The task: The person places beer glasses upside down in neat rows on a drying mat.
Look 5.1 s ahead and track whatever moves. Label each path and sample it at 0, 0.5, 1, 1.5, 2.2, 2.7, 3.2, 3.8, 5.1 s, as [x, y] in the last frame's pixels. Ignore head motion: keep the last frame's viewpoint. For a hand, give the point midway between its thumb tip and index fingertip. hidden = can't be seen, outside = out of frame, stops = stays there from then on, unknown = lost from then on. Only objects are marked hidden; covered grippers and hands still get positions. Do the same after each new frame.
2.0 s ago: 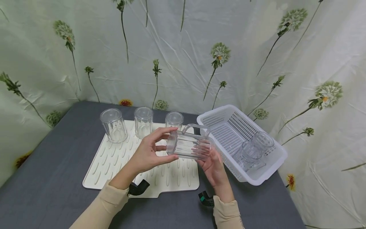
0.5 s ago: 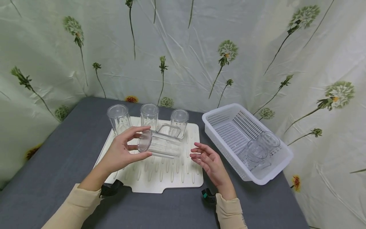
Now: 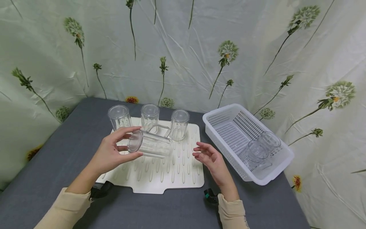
clear beer glass with handle: [150, 144] [141, 144] [129, 144] [119, 147] [109, 147] [104, 149] [102, 151] stops
left hand: [138, 142] [130, 141] [119, 142] [109, 143] [100, 142] [96, 143] [96, 145] [99, 148] [102, 147]
right hand: [196, 150] [197, 151] [205, 148] [216, 144] [243, 137] [256, 138] [263, 142] [266, 148] [262, 152]

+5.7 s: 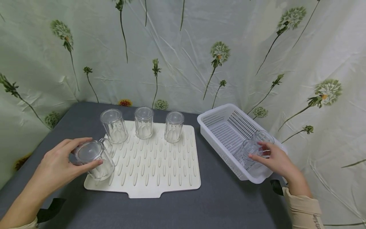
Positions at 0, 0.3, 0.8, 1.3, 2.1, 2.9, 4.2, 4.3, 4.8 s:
clear beer glass with handle: [248, 156] [248, 156] [248, 155] [248, 155] [248, 153] [248, 148] [244, 139] [243, 139] [235, 140]
left hand: [94, 153] [93, 153] [93, 154] [98, 158] [95, 154] [92, 148] [121, 152] [123, 153] [130, 151]
right hand: [254, 151] [252, 150] [249, 149] [249, 149] [250, 149] [255, 144] [258, 140] [256, 140] [251, 142]

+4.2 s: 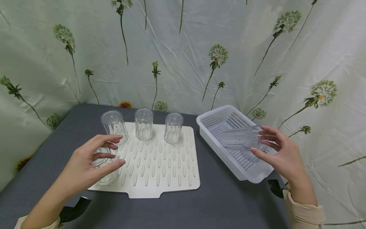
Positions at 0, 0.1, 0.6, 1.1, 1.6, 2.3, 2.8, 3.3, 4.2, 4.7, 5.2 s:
clear beer glass with handle: [242, 139] [241, 139] [233, 139] [225, 141] [214, 144] [199, 149] [191, 155] [184, 160] [175, 166] [173, 165] [170, 163]
left hand: [121, 152] [123, 152] [130, 150] [136, 150] [142, 150] [148, 151] [152, 153] [155, 153] [157, 157] [153, 155] [151, 155]
right hand: [255, 139] [254, 140] [248, 142] [242, 145] [233, 147] [218, 153] [209, 158] [203, 162] [193, 170] stops

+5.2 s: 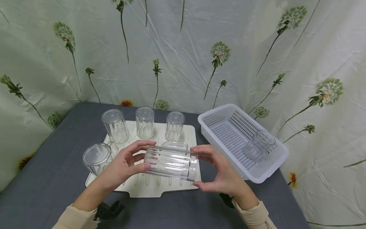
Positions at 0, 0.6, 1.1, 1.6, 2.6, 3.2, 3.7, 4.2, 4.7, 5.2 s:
clear beer glass with handle: [171, 163] [168, 162] [163, 159] [157, 156] [147, 155] [144, 156] [143, 158] [138, 159] stops
left hand: [152, 155] [148, 156] [146, 153] [145, 151] [143, 152] [142, 152] [142, 154] [140, 154] [140, 154] [140, 151]
right hand: [192, 168] [194, 168] [199, 164] [206, 162] [233, 147] [247, 140] [256, 136] [269, 133] [273, 134] [274, 132]

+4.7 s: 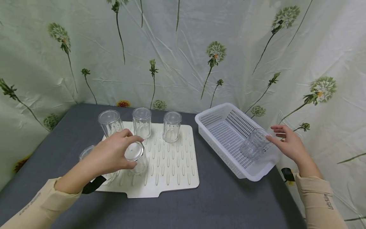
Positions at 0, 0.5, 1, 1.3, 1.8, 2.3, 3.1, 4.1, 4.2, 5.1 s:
clear beer glass with handle: [254, 144] [254, 144] [254, 144] [254, 144] [254, 144] [254, 144] [253, 144] [254, 144] [254, 143] [250, 136]
left hand: [137, 154] [137, 151] [138, 150] [138, 149] [137, 149] [137, 149] [136, 147] [137, 142] [137, 142] [147, 144]
right hand: [269, 132] [270, 131] [270, 131] [271, 131] [270, 132] [265, 134] [261, 134] [262, 136] [262, 136] [258, 130]

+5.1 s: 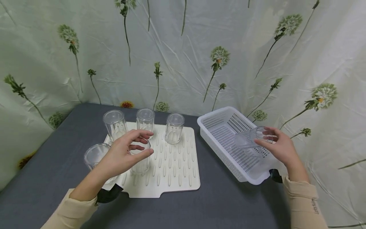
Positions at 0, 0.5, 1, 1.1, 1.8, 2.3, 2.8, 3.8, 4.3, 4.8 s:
clear beer glass with handle: [252, 139] [247, 137] [242, 139] [240, 140] [226, 143] [220, 145] [208, 152] [187, 160] [180, 163] [178, 162]
left hand: [151, 144] [155, 144] [156, 143] [156, 143] [158, 144] [160, 145] [162, 146] [162, 141] stops
right hand: [259, 133] [257, 135] [251, 139] [250, 140] [240, 146] [236, 149] [225, 156] [203, 165] [195, 168] [193, 169]

